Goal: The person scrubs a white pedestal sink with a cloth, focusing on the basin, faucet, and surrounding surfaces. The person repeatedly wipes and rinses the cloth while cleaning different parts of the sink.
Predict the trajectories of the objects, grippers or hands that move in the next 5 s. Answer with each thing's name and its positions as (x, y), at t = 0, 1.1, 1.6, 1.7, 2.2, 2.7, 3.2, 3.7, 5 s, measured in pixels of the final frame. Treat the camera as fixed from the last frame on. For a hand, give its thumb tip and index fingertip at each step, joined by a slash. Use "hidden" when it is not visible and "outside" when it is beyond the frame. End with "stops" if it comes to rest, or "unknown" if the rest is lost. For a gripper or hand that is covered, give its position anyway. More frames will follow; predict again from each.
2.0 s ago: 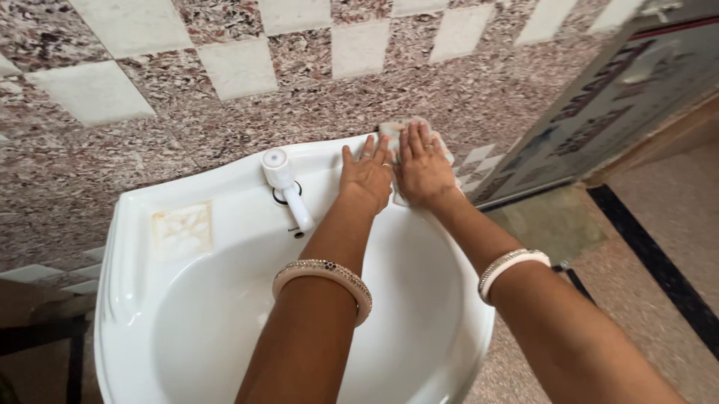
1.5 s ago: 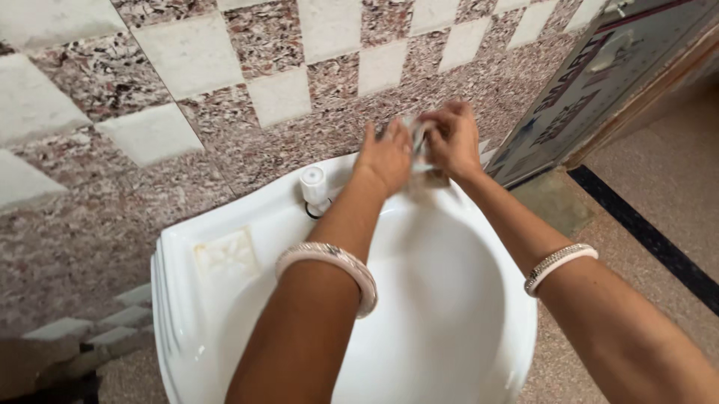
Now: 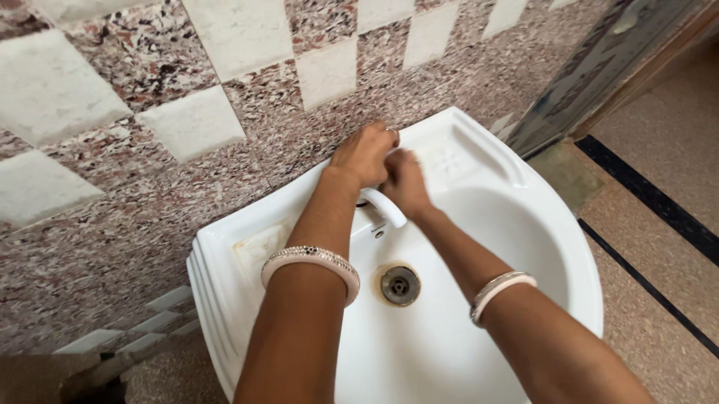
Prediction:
beige striped cleaning cloth: hidden (407, 201) (418, 133) (406, 136) (383, 164) (445, 160) (459, 167) (448, 186) hidden
left hand: (381, 170)/(393, 147) (390, 162)/(384, 145) (397, 147)/(413, 134) (391, 147)/(408, 134) (368, 163)/(365, 156) (413, 162)/(412, 144) (438, 202)/(438, 167) (413, 195)/(414, 172) (371, 137)/(374, 127)
right hand: (385, 176)/(385, 169) (409, 184)/(394, 176) (406, 149)/(419, 122) (396, 154)/(405, 131) (363, 186)/(367, 183) (424, 164)/(427, 133) (449, 199)/(444, 157) (421, 196)/(418, 165) (366, 145)/(372, 133)

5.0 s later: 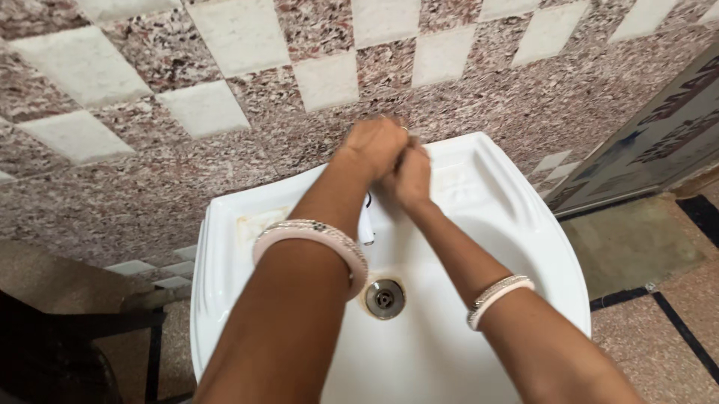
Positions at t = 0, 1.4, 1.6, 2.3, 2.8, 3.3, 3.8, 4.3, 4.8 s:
beige striped cleaning cloth: hidden hidden hidden (367, 165) (381, 201) (391, 194) (365, 215) (347, 179) (326, 180)
left hand: (388, 151)/(395, 142) (370, 184)/(368, 175) (377, 202)/(386, 180) (335, 177)/(347, 157) (328, 187)/(345, 186) (341, 173)/(351, 170) (315, 205)/(321, 192) (341, 194)/(348, 179) (297, 197)/(303, 186)
right hand: (388, 159)/(397, 148) (378, 195)/(381, 181) (378, 212)/(390, 192) (370, 187)/(382, 177) (317, 198)/(336, 179) (332, 177)/(346, 155) (312, 220)/(328, 199) (348, 194)/(345, 174) (310, 198)/(326, 177)

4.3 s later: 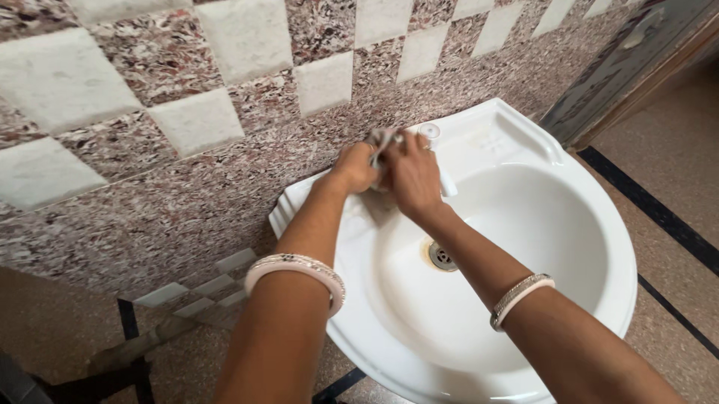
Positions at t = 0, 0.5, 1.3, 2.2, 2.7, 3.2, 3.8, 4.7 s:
beige striped cleaning cloth: (384, 157) (362, 163) (348, 199) (386, 273) (413, 265) (327, 179) (344, 227) (501, 329)
left hand: (379, 173)/(378, 159) (340, 182)/(341, 172) (291, 200)/(295, 191) (347, 301)/(351, 275) (316, 260)/(326, 229) (315, 220)/(328, 181) (345, 258)/(349, 244) (502, 354)/(489, 322)
right hand: (392, 169)/(389, 150) (345, 183)/(356, 162) (298, 223)/(302, 195) (338, 285)/(343, 267) (378, 241)/(390, 243) (313, 236)/(328, 184) (322, 273)/(350, 235) (488, 346)/(494, 311)

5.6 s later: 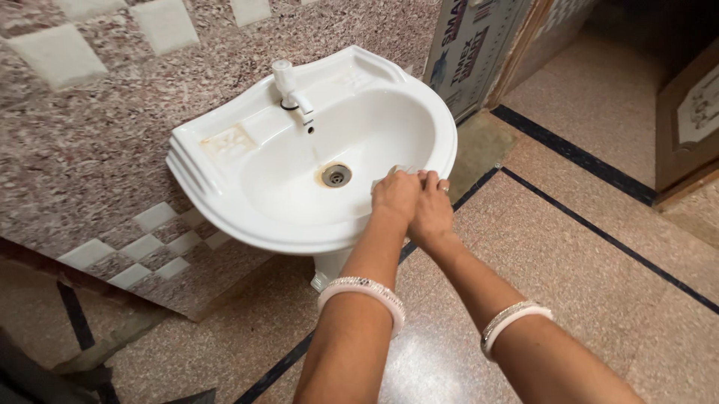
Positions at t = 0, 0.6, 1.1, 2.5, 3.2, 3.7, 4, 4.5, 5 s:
beige striped cleaning cloth: (402, 177) (385, 190) (423, 134) (441, 140) (380, 99) (361, 121) (350, 133) (356, 100) (361, 70)
left hand: (411, 189)/(412, 190) (389, 210)/(388, 202) (443, 127)/(419, 126) (440, 138)/(428, 135) (373, 107)/(374, 97) (331, 110)/(325, 83) (293, 92)/(290, 74) (298, 100)/(296, 96) (323, 74)/(320, 73)
right hand: (404, 216)/(418, 179) (369, 212)/(415, 189) (403, 160)/(428, 123) (434, 156)/(439, 152) (383, 106)/(390, 86) (324, 137)/(314, 130) (336, 121)/(340, 124) (298, 132)/(293, 109) (350, 86)/(364, 62)

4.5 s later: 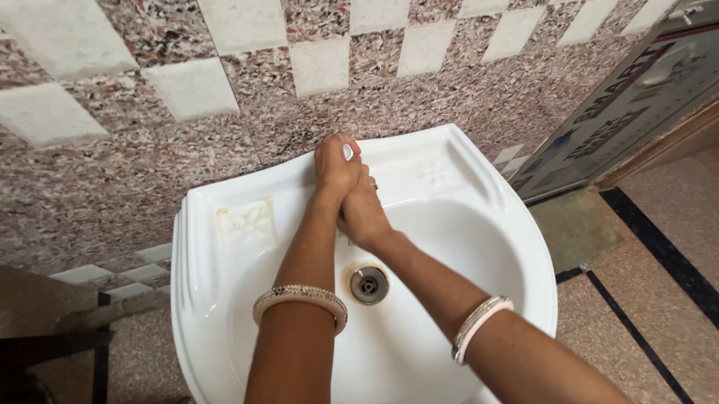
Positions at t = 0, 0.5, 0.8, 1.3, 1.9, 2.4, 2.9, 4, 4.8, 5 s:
beige striped cleaning cloth: (425, 177) (447, 137) (408, 146) (403, 146) (489, 189) (467, 267) (411, 192) (350, 158) (365, 194) (369, 210)
left hand: (355, 156)/(354, 152) (393, 144)/(390, 138) (385, 140)/(383, 138) (393, 169)/(408, 153) (450, 221)/(462, 179) (457, 240)/(474, 218) (380, 184)/(396, 158) (329, 172)/(330, 140) (345, 187)/(340, 130) (314, 203)/(320, 154)
right hand: (337, 206)/(341, 174) (425, 152)/(454, 127) (383, 164)/(401, 139) (395, 177)/(394, 155) (462, 214)/(459, 186) (464, 253)/(463, 250) (402, 199)/(408, 174) (348, 196)/(346, 167) (357, 228)/(351, 199) (368, 231)/(361, 212)

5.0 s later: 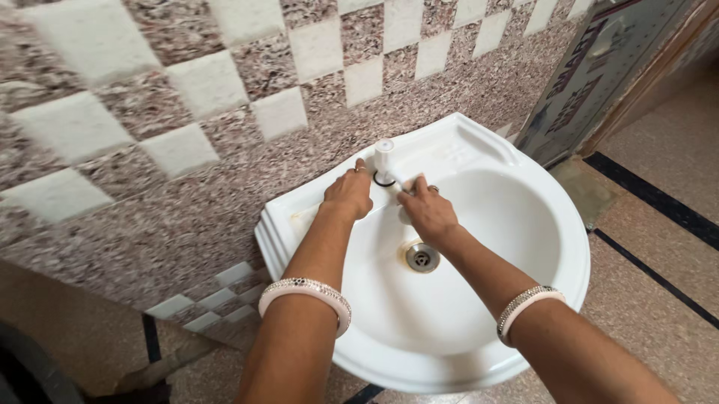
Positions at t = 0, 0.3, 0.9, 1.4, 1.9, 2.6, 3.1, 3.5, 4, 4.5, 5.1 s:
beige striped cleaning cloth: (409, 196) (400, 196) (389, 200) (392, 183) (386, 150) (418, 144) (383, 176) (386, 182) (389, 188) (359, 176) (350, 216)
left hand: (362, 201)/(355, 160) (364, 210)/(364, 176) (389, 143)/(392, 134) (384, 139)/(382, 138) (372, 138)/(368, 146) (413, 124)/(400, 139) (407, 130)/(380, 126) (444, 124)/(415, 126) (401, 147)/(396, 168) (361, 164)/(342, 186) (338, 181)/(325, 192)
right hand: (413, 214)/(402, 200) (393, 224)/(393, 200) (350, 188)/(370, 169) (348, 165)/(361, 155) (362, 167)/(372, 151) (353, 149)/(364, 145) (327, 163)/(344, 153) (355, 154)/(371, 139) (328, 182)/(347, 160) (330, 188)/(351, 153) (295, 212)/(303, 202)

